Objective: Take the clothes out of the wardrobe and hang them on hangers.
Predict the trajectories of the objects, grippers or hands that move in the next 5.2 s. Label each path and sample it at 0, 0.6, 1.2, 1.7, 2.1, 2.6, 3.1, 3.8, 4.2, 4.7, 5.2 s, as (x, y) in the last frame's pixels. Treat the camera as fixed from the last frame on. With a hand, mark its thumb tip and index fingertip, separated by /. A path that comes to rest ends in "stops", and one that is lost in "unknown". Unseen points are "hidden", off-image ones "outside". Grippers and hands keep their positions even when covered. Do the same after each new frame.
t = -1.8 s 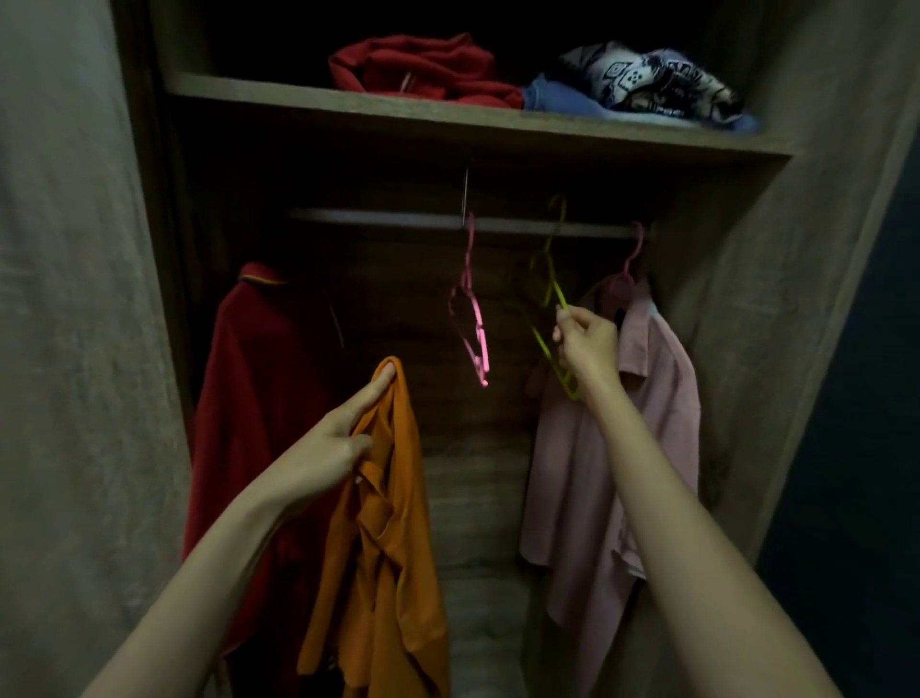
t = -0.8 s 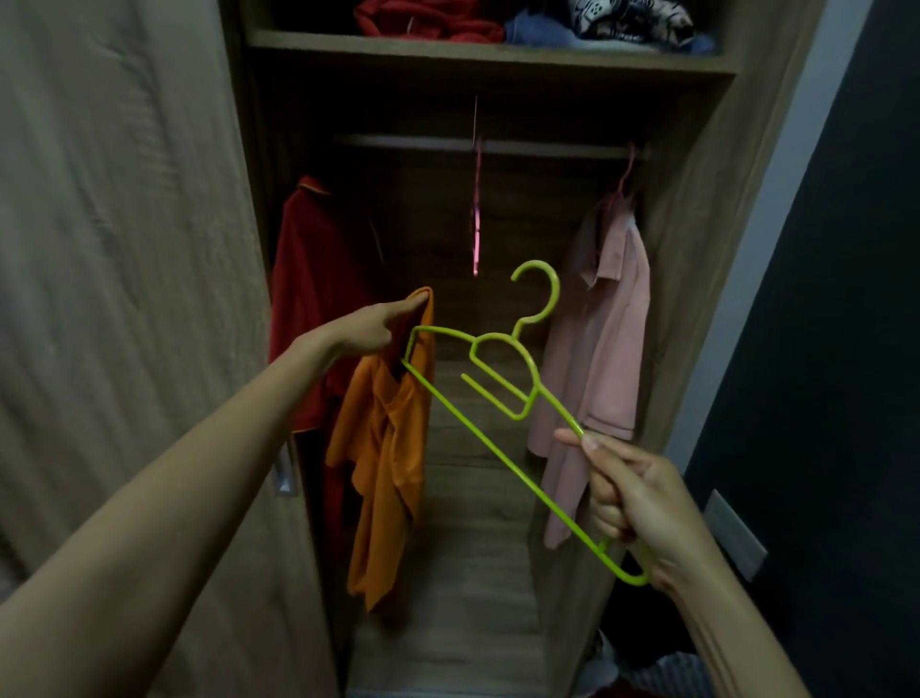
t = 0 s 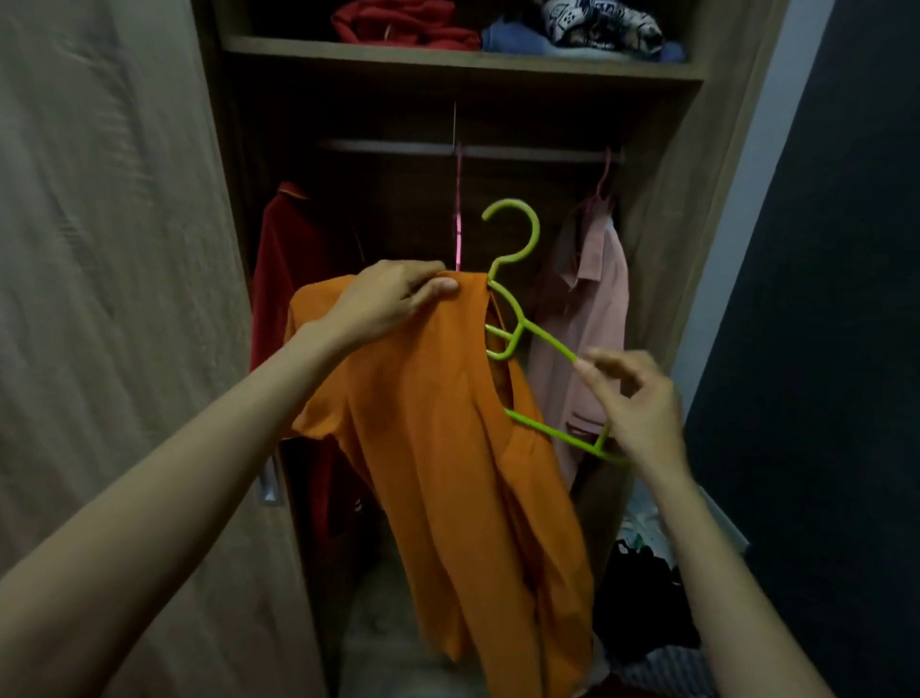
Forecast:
orange T-shirt: (453, 461) (387, 437) (419, 477) (426, 470) (443, 469) (465, 454) (445, 412) (383, 333) (385, 339) (382, 287) (382, 287)
green plastic hanger: (506, 338) (466, 277) (402, 307) (457, 326) (455, 312) (471, 302) (448, 279) (395, 191) (396, 195) (402, 191) (402, 191)
left hand: (455, 282)/(447, 291) (409, 240)/(406, 255) (341, 281)/(339, 295) (396, 290)/(395, 297) (409, 296)/(401, 295) (431, 276)/(431, 285) (330, 240)/(313, 199) (246, 217)/(215, 170) (250, 219)/(214, 170) (287, 169)/(256, 115) outside
right hand: (588, 363)/(587, 355) (446, 419)/(459, 422) (507, 338)/(529, 295) (479, 310)/(482, 320) (499, 292)/(494, 300) (527, 295)/(524, 320) (500, 307)/(489, 321) (397, 221)/(388, 235) (393, 220)/(386, 230) (400, 136)/(396, 109) outside

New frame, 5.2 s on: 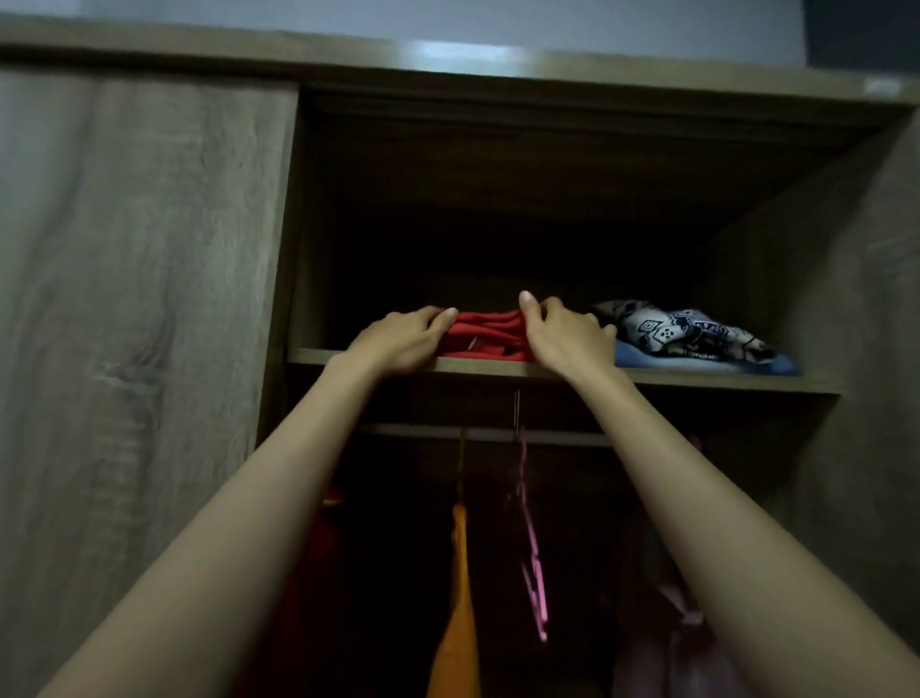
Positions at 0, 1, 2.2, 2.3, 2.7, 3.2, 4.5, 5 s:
red polo shirt with white trim: (484, 334) (558, 383) outside outside outside outside outside outside
left hand: (452, 312)/(441, 307) (497, 377)/(504, 316) outside outside outside outside outside outside
right hand: (530, 295)/(548, 308) (626, 397)/(615, 359) outside outside outside outside outside outside

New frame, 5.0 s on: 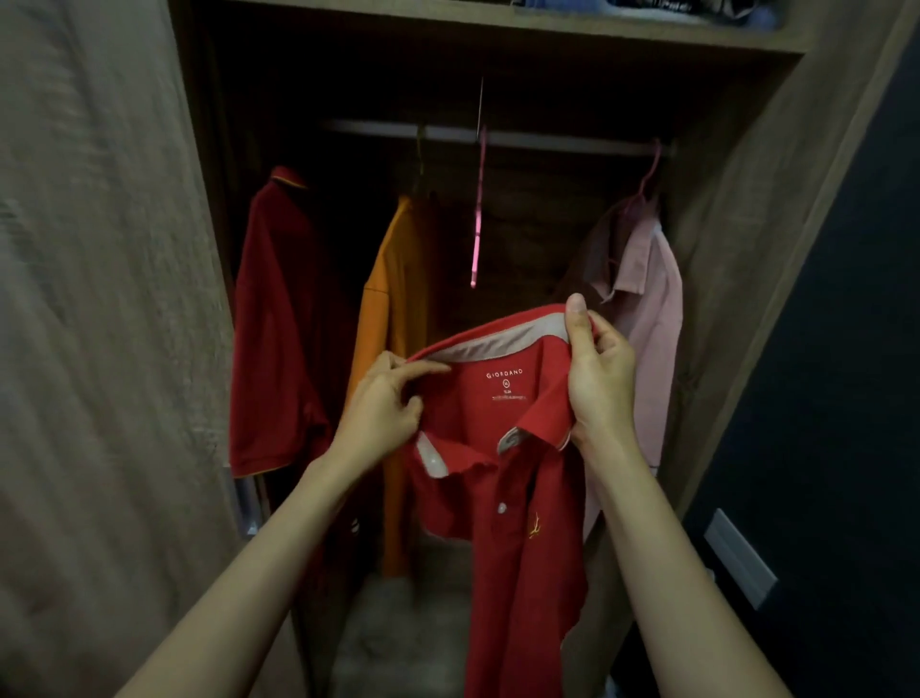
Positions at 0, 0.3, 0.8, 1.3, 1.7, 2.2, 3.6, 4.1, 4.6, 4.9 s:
red polo shirt with white trim: (510, 504) (489, 480) (393, 440) (395, 422) (440, 474) (434, 495) (402, 495) (391, 532) (426, 523) (432, 519)
pink plastic hanger: (479, 220) (479, 220) (477, 212) (494, 180) (556, 278) (643, 416) (571, 282) (412, 340) (444, 354) (443, 319)
left hand: (410, 401)/(449, 365) (392, 390)/(419, 309) (391, 320)/(396, 253) (360, 314)/(365, 249) (408, 331)/(428, 282) (411, 339)/(430, 293) (464, 241)/(453, 258) (303, 307)/(306, 296) (320, 305)/(340, 282) (339, 308)/(329, 308)
right hand: (572, 297)/(550, 340) (590, 300)/(561, 324) (467, 228)/(491, 231) (497, 209)/(491, 217) (603, 347)/(580, 341) (745, 523)/(697, 520) (534, 456)/(570, 468) (594, 441)/(579, 430) (631, 416)/(629, 417) (576, 393)/(576, 398)

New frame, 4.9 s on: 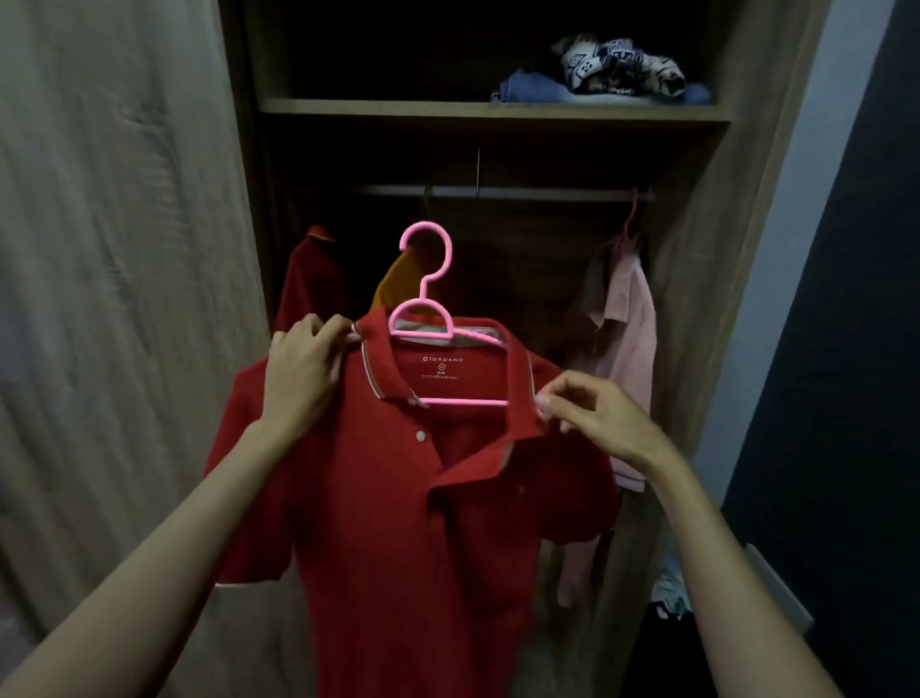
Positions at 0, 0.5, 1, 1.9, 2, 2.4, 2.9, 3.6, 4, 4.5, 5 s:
red polo shirt with white trim: (424, 511) (449, 509) (584, 534) (505, 403) (503, 393) (499, 377) (498, 388) (493, 398) stops
pink plastic hanger: (423, 343) (445, 340) (559, 350) (522, 245) (522, 235) (510, 231) (508, 240) stops
wooden sliding wardrobe door: (122, 345) (122, 345) (122, 345) (122, 345) (122, 345) (122, 345) (122, 345) (122, 345) (122, 345) outside (119, 316)
left hand: (350, 337)/(344, 337) (373, 320)/(381, 317) (431, 331)/(443, 316) (279, 264)/(236, 219) (276, 266)/(235, 223) (272, 264)/(231, 222) (272, 264)/(231, 223) (264, 329)/(240, 284) (255, 338)/(241, 293) (264, 339)/(251, 294) (343, 355)/(340, 308)
right hand: (536, 402)/(538, 407) (553, 366)/(555, 386) (674, 390)/(654, 397) (524, 289)/(519, 289) (521, 278)/(519, 279) (510, 266)/(508, 272) (498, 301)/(514, 285) (355, 463)/(352, 457) (279, 493)/(302, 484) (282, 494)/(305, 489) (357, 504)/(372, 505)

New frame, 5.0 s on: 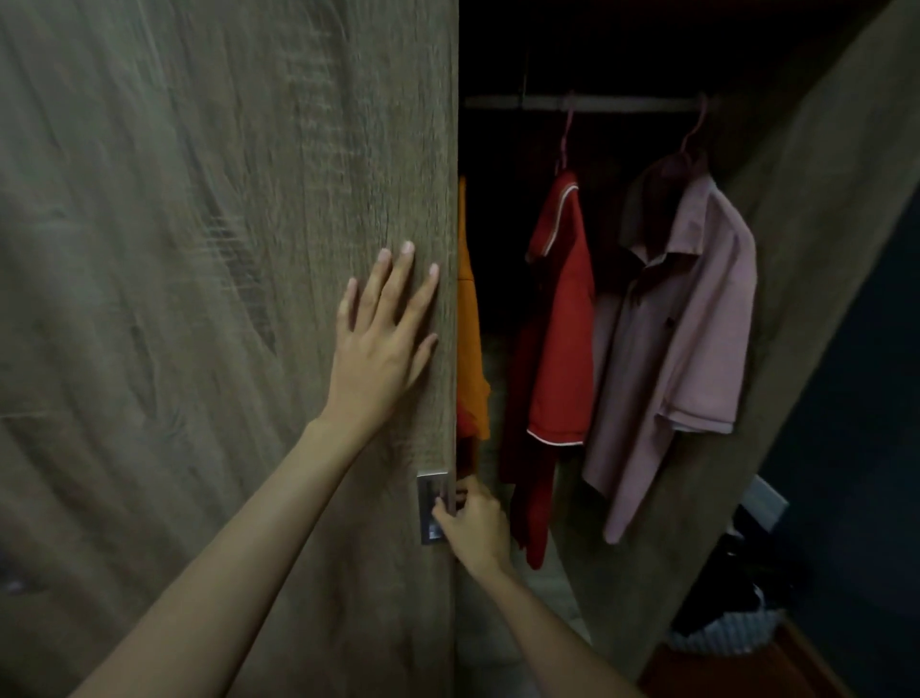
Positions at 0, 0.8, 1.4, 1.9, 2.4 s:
wooden sliding wardrobe door: (237, 324) (533, 320) (645, 326) (663, 335) (692, 330)
left hand: (428, 328)/(424, 265) (582, 376)/(608, 318) (641, 385)/(677, 327) (656, 388)/(695, 328) (670, 390)/(701, 331)
right hand: (437, 500)/(451, 496) (635, 482)/(641, 488) (707, 473)/(723, 478) (720, 471)/(751, 471) (724, 470)/(748, 476)

